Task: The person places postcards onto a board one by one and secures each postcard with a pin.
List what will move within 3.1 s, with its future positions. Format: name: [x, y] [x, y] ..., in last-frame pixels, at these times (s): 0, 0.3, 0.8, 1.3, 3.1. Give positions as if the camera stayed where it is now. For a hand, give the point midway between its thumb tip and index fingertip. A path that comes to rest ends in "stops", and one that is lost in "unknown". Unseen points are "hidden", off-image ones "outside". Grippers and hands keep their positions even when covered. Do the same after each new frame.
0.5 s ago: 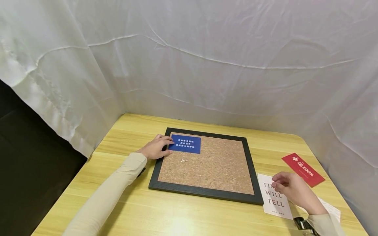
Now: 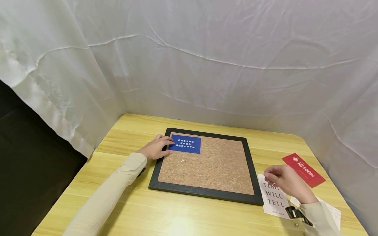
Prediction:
small metal push pin: [265, 176] [260, 171] [252, 162] [243, 151] [216, 138]
right hand: [265, 177] [260, 173] [253, 164] [244, 153] [218, 139]

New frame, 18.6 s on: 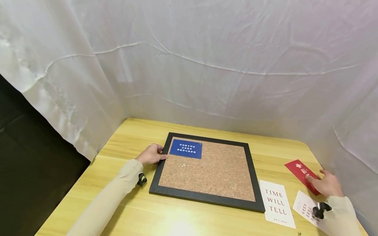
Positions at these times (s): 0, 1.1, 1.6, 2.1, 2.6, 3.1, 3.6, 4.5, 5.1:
red postcard with white lettering: [306, 177] [303, 179] [303, 177] [302, 174] [300, 173] [299, 170] [295, 165] [275, 157] [258, 151]
right hand: [315, 175] [318, 188] [316, 184] [321, 181] [320, 175] [319, 172] [313, 167] [292, 160] [274, 152]

